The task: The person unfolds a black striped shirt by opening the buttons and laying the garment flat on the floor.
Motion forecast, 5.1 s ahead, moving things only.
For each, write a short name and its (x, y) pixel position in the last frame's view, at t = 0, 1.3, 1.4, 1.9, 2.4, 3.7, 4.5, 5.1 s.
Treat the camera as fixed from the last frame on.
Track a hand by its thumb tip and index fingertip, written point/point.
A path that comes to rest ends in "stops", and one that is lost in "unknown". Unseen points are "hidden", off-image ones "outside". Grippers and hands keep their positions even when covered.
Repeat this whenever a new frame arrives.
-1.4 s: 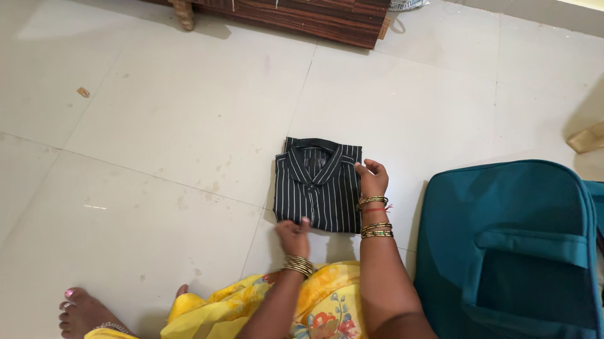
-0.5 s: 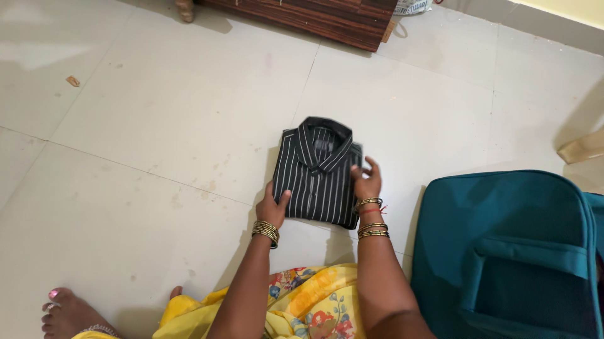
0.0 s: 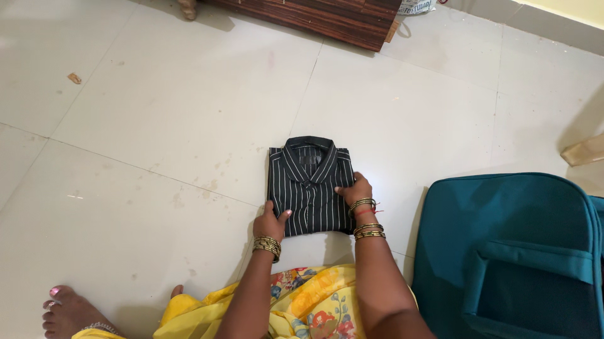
black striped shirt: (311, 188) (303, 191) (304, 191) (305, 189) (305, 189) (327, 178) (290, 175) (288, 171)
left hand: (290, 212)/(271, 205) (294, 188)/(276, 171) (295, 193)/(277, 172) (250, 199)/(250, 200) (277, 208)/(262, 200) (226, 206)/(213, 193) (273, 235)/(248, 223) (259, 221)/(252, 221)
right hand: (336, 188)/(354, 173) (322, 184)/(322, 176) (325, 188)/(327, 176) (348, 171)/(353, 168) (337, 177)/(348, 173) (417, 188)/(451, 145) (317, 201)/(328, 185) (322, 202)/(323, 191)

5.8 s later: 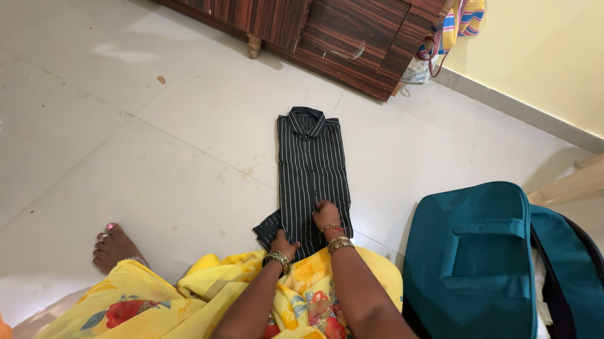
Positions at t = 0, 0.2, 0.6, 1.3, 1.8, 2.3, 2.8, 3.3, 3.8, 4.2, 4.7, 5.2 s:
black striped shirt: (311, 183) (308, 183) (308, 182) (304, 180) (304, 182) (304, 183) (304, 182) (304, 181) (305, 180) (305, 177) (305, 171) (301, 168)
left hand: (299, 243)/(280, 230) (291, 245)/(274, 229) (298, 205)/(295, 203) (305, 196)/(302, 199) (301, 199)/(301, 203) (301, 200)/(301, 204) (302, 200)/(301, 203) (302, 201)/(300, 203) (303, 202)/(303, 204) (310, 199)/(306, 202) (299, 192)/(297, 193) (293, 194)/(289, 188)
right hand: (314, 213)/(318, 206) (313, 216)/(316, 213) (316, 196)/(316, 194) (308, 200)/(310, 200) (309, 200)/(309, 200) (307, 201)/(308, 201) (309, 200)/(311, 203) (306, 200)/(307, 200) (310, 192)/(311, 194) (318, 180)/(320, 182) (321, 176)/(320, 176) (302, 195)/(301, 197)

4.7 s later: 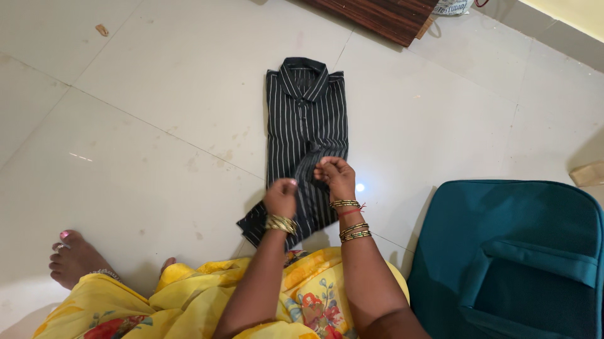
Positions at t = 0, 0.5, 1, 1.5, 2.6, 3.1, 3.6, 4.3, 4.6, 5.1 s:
black striped shirt: (304, 153) (298, 147) (298, 148) (298, 147) (297, 148) (301, 140) (303, 129) (293, 160) (292, 159) (295, 156)
left hand: (295, 182)/(294, 183) (289, 183)/(284, 174) (291, 185)/(274, 169) (288, 181)/(282, 176) (295, 189)/(293, 189) (302, 197)/(297, 195) (303, 138)/(297, 140) (271, 179)/(263, 179) (282, 203)/(275, 193) (263, 191)/(260, 176)
right hand: (323, 163)/(322, 162) (299, 188)/(299, 188) (299, 185)/(299, 188) (302, 185)/(301, 188) (302, 182)/(300, 189) (323, 165)/(322, 174) (366, 182)/(352, 181) (324, 204)/(328, 200) (309, 184)/(311, 168) (305, 181)/(314, 170)

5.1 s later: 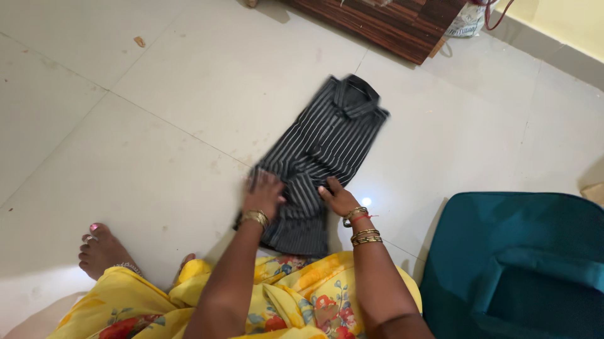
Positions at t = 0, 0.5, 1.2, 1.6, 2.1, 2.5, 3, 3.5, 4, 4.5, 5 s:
black striped shirt: (311, 165) (301, 165) (262, 201) (280, 153) (339, 199) (334, 201) (334, 200) (323, 175) (333, 197) (313, 178) (298, 176)
left hand: (280, 196)/(278, 182) (285, 233)/(282, 212) (174, 194)/(183, 176) (35, 158)/(8, 134) (258, 243)/(257, 227) (248, 248)/(242, 233) (285, 207)/(278, 199) (288, 225)/(262, 191) (304, 223)/(288, 219) (296, 219)/(282, 186) (293, 226)/(264, 198)
right hand: (320, 189)/(328, 179) (348, 177)/(359, 175) (365, 177)/(368, 166) (435, 111)/(446, 95) (421, 211)/(419, 210) (402, 259)/(420, 251) (393, 263)/(410, 250) (387, 258)/(402, 242) (396, 231)/(414, 212) (337, 203)/(374, 183) (344, 231)/(362, 188)

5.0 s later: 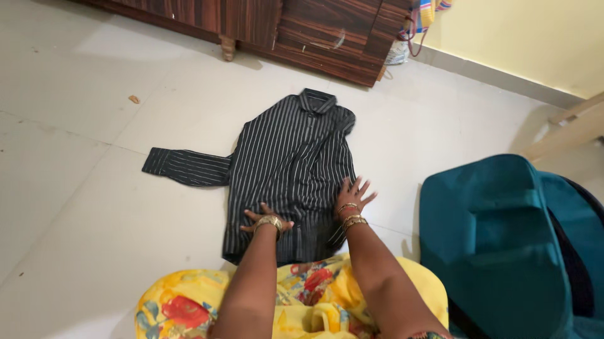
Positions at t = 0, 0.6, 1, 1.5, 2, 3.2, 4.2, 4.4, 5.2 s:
black striped shirt: (291, 174) (300, 184) (300, 184) (300, 184) (300, 184) (287, 185) (291, 179) stops
left hand: (291, 221)/(261, 205) (279, 209)/(268, 208) (286, 204)/(275, 199) (275, 194)/(268, 194) (278, 197)/(272, 198) (311, 220)/(309, 223) (309, 217)/(306, 216) (309, 216)/(306, 216) (316, 223)/(311, 223)
right hand: (334, 218)/(341, 180) (277, 295)/(274, 290) (277, 285)/(278, 278) (297, 268)/(302, 261) (311, 233)/(309, 234) (318, 221)/(318, 219) (314, 216)/(320, 211) (313, 217)/(317, 210) (332, 195)/(337, 188)

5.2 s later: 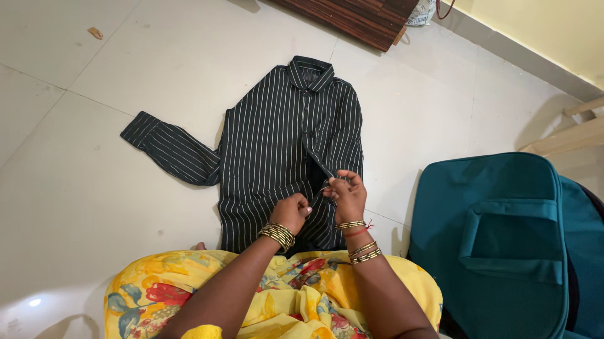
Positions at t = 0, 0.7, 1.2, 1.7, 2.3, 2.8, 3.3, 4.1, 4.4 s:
black striped shirt: (288, 156) (287, 158) (286, 160) (286, 160) (285, 161) (292, 165) (304, 170) (296, 186) (296, 186)
left hand: (310, 210)/(305, 208) (301, 192)/(300, 195) (302, 195)/(301, 199) (302, 200)/(297, 203) (310, 196)/(301, 190) (284, 223)/(294, 200) (275, 174)/(274, 177) (284, 218)/(278, 202) (288, 218)/(272, 212)
right hand: (333, 179)/(339, 172) (309, 199)/(308, 201) (308, 201)/(308, 202) (307, 201)/(310, 202) (332, 197)/(336, 192) (385, 190)/(385, 187) (413, 198)/(412, 197) (316, 234)/(317, 224) (305, 207)/(315, 199)

